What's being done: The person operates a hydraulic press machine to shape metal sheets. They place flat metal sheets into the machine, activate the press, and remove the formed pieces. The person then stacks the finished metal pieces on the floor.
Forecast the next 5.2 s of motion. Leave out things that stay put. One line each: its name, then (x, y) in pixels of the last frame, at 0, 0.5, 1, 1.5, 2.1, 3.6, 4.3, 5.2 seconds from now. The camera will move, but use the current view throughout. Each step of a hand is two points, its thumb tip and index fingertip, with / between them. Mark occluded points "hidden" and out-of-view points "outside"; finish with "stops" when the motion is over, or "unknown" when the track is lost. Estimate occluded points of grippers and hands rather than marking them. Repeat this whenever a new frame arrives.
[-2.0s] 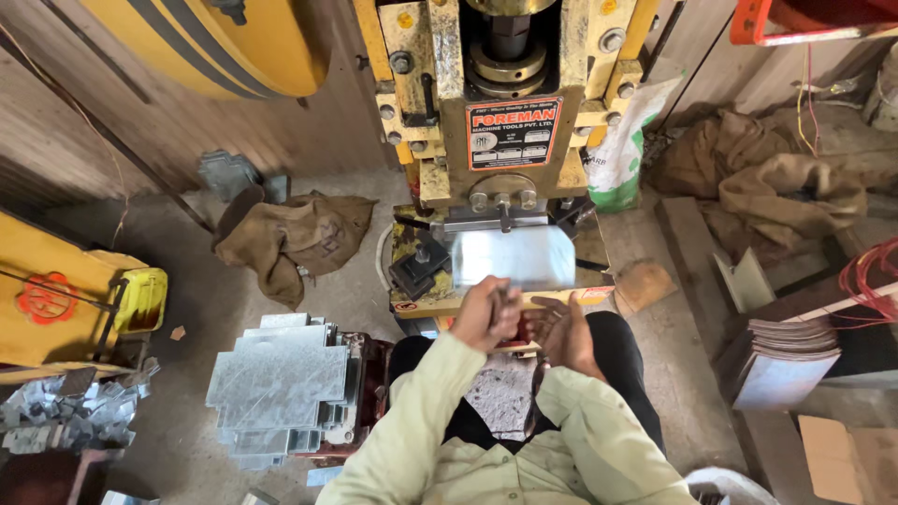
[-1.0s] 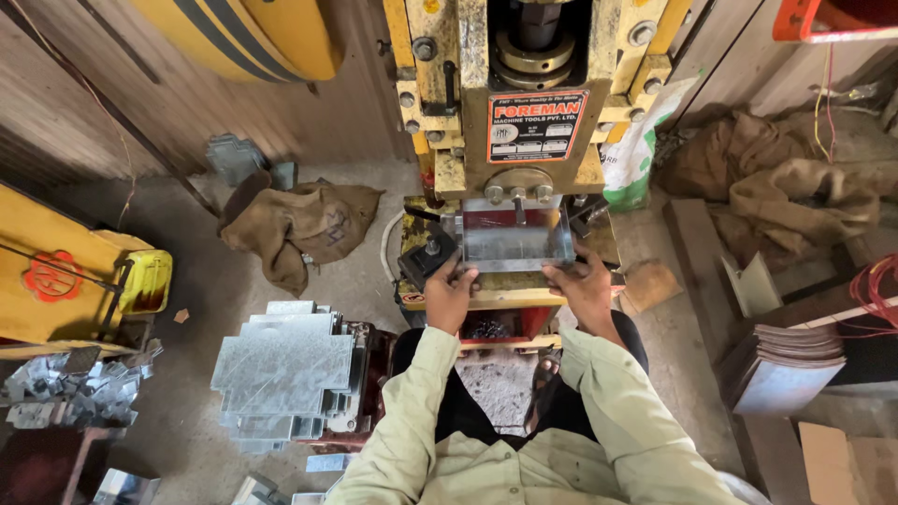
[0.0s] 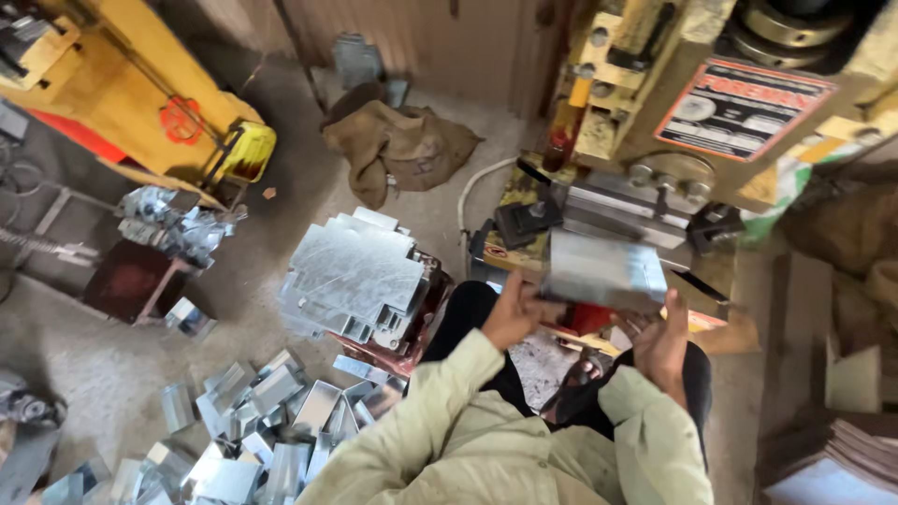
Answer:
galvanized sheet folded into a tray: (603, 272) (330, 396) hidden hidden hidden hidden hidden hidden
notched galvanized metal sheet: (356, 271) (356, 271) (356, 271) (354, 283) (411, 250) (616, 268) (622, 259) (609, 273)
left hand: (540, 310)/(533, 263) (533, 348)/(543, 333) (410, 235)/(399, 216) (318, 326)/(299, 334) (366, 267)/(353, 261) (539, 271)/(550, 276) (541, 260)/(567, 263) (541, 277)/(548, 270)
right hand: (669, 294)/(652, 280) (427, 376)/(407, 366) (536, 332)/(527, 329) (541, 340)/(534, 337) (549, 336)/(538, 330) (700, 314)/(665, 298) (695, 293)/(684, 287) (670, 339)/(670, 318)

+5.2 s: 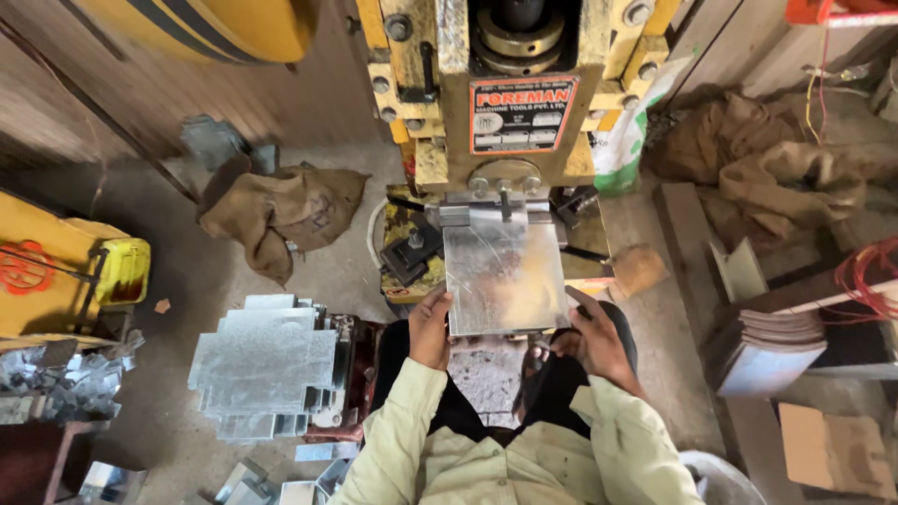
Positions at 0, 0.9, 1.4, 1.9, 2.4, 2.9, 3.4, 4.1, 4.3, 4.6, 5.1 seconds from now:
notched galvanized metal sheet: (504, 274) (506, 259) (502, 245) (505, 248) (504, 249) (507, 233) (508, 263) (503, 230) (502, 236) (512, 228) (511, 270)
left hand: (448, 300)/(453, 289) (433, 284)/(447, 286) (431, 274)/(475, 293) (463, 298)/(461, 287) (477, 335)/(492, 329) (508, 257)/(509, 281) (420, 274)/(451, 268) (462, 265)/(444, 239) (462, 267)/(428, 246) (481, 260)/(440, 225) (483, 346)/(471, 322)
right hand: (577, 312)/(571, 291) (582, 288)/(562, 276) (562, 246)/(553, 248) (524, 295)/(513, 301) (518, 292)/(509, 299) (562, 294)/(529, 301) (555, 275)/(560, 258) (538, 265)/(557, 244) (538, 266)/(558, 244) (532, 252)/(549, 225) (564, 267)/(566, 258)

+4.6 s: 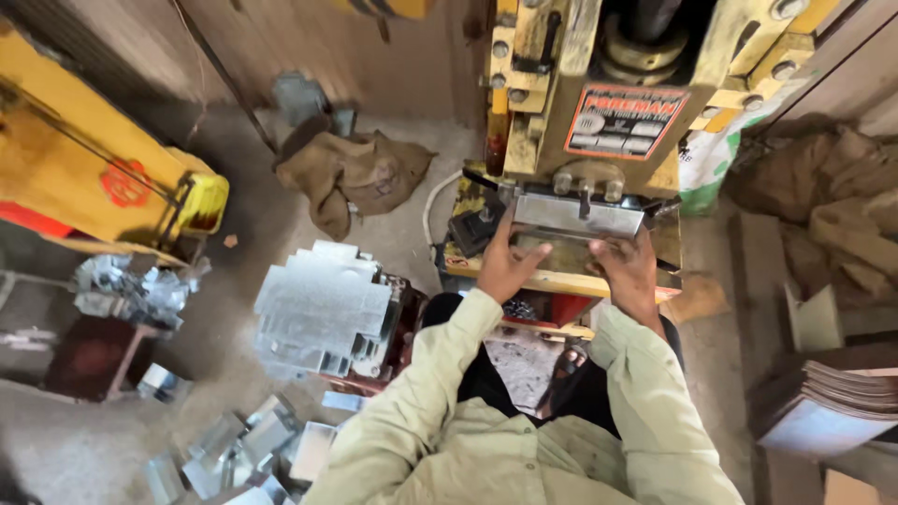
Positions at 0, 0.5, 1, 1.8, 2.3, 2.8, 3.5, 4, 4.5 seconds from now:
notched galvanized metal sheet: (578, 217) (566, 260) (273, 487) hidden hidden hidden hidden hidden hidden
notched galvanized metal sheet: (323, 304) (323, 304) (323, 304) (312, 321) (369, 278) (561, 276) (567, 254) (568, 259) (587, 249)
left hand: (541, 244)/(506, 203) (525, 329)/(516, 304) (502, 330)/(501, 314) (266, 357)/(224, 375) (330, 307)/(317, 294) (506, 285)/(508, 275) (501, 271)/(511, 263) (481, 263)/(507, 263) (500, 270)/(521, 267)
right hand: (595, 244)/(616, 220) (623, 265)/(626, 258) (414, 393)/(392, 403) (514, 345)/(504, 347) (514, 349)/(505, 335) (595, 335)/(594, 318) (618, 293)/(624, 272) (654, 289)/(634, 282) (630, 282)/(637, 269)

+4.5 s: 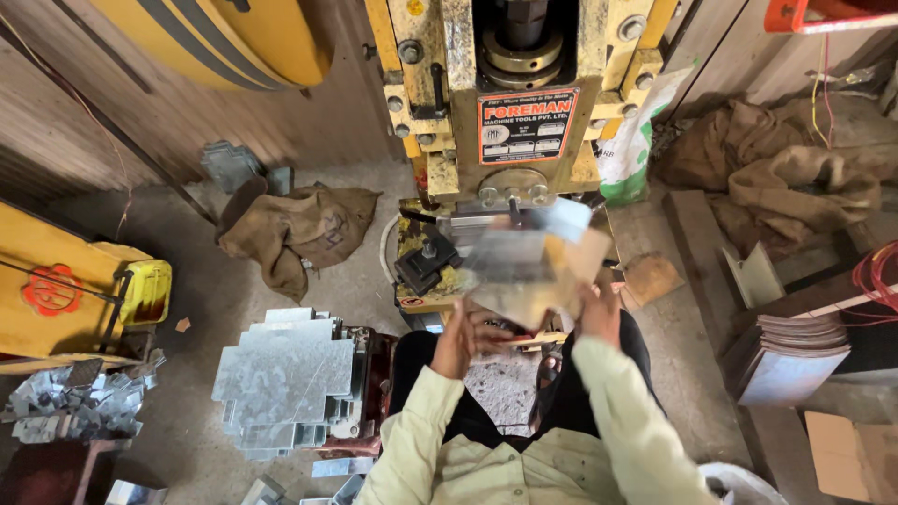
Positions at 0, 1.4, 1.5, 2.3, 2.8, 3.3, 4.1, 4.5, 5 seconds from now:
notched galvanized metal sheet: (533, 264) (513, 258) (513, 262) (504, 246) (527, 258) (531, 264) (513, 256) (513, 250) (513, 241)
left hand: (455, 300)/(478, 292) (450, 304)/(465, 283) (448, 301)/(467, 285) (457, 291)/(499, 302) (483, 310)/(486, 290) (504, 320)/(491, 293) (479, 302)/(467, 283) (475, 295)/(468, 278) (502, 345)/(510, 340)
right hand: (582, 285)/(586, 271) (587, 287)/(572, 276) (587, 288)/(572, 278) (567, 249)/(559, 252) (548, 313)/(535, 312) (544, 306)/(529, 318) (527, 302)/(515, 312) (528, 294)/(522, 299) (532, 298)/(518, 301)

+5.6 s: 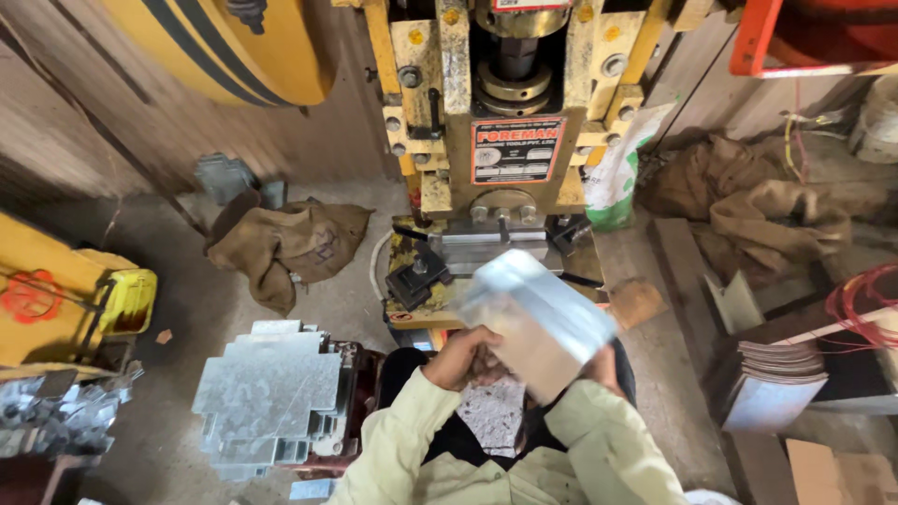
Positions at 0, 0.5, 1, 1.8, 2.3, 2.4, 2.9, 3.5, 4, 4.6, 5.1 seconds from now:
notched galvanized metal sheet: (536, 323) (503, 269) (498, 251) (507, 286) (317, 446) outside hidden hidden hidden hidden hidden
notched galvanized metal sheet: (268, 386) (268, 386) (268, 386) (268, 386) (268, 386) (268, 386) (268, 386) (266, 399) (253, 364) (503, 320) (501, 294)
left hand: (491, 339)/(504, 347) (480, 315)/(449, 284) (461, 285)/(444, 267) (464, 334)/(438, 293) (470, 374)/(471, 359) (435, 351)/(433, 338) (313, 346)/(298, 324) (262, 454)/(244, 459) (249, 409)/(201, 414) (448, 329)/(448, 310) (443, 319)/(452, 318)
right hand: (583, 318)/(559, 315) (526, 309)/(555, 275) (535, 285)/(558, 269) (561, 293)/(549, 285) (389, 438)/(373, 402) (386, 495)/(363, 488) (481, 384)/(470, 378) (481, 370)/(473, 369) (483, 373)/(472, 370) (563, 354)/(554, 339) (561, 324)/(564, 303)

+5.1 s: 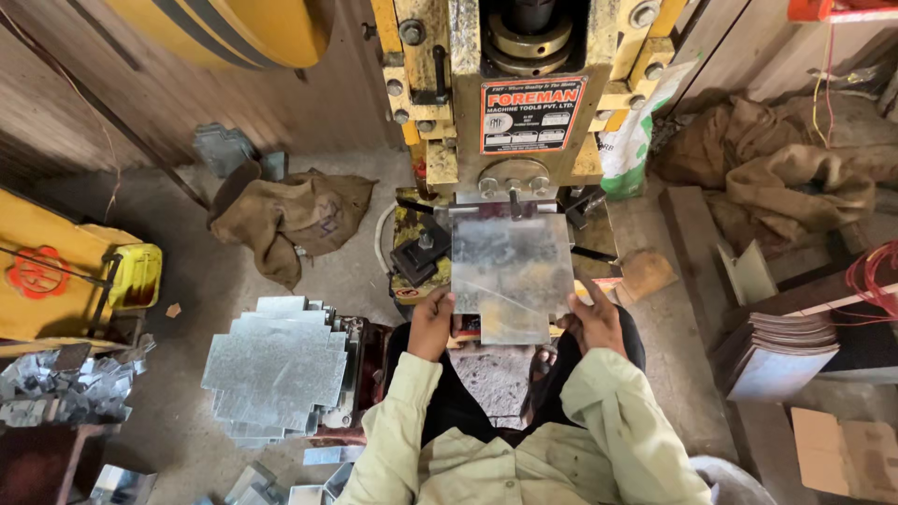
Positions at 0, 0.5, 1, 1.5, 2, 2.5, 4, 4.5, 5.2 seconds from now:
notched galvanized metal sheet: (512, 271) (517, 268) (511, 251) (511, 280) (512, 263) (514, 259) (510, 249) (509, 234) (518, 291)
left hand: (452, 296)/(462, 295) (446, 287)/(464, 288) (438, 275)/(474, 289) (484, 317)/(451, 282) (463, 313)/(463, 301) (440, 291)/(467, 289) (465, 290)/(467, 280) (503, 314)/(505, 314) (474, 308)/(479, 318)
right hand: (573, 300)/(577, 279) (594, 274)/(581, 273) (569, 248)/(567, 240) (577, 344)/(565, 342) (575, 317)/(573, 298) (585, 293)/(575, 278) (534, 293)/(520, 306) (550, 295)/(527, 303) (635, 274)/(565, 265)

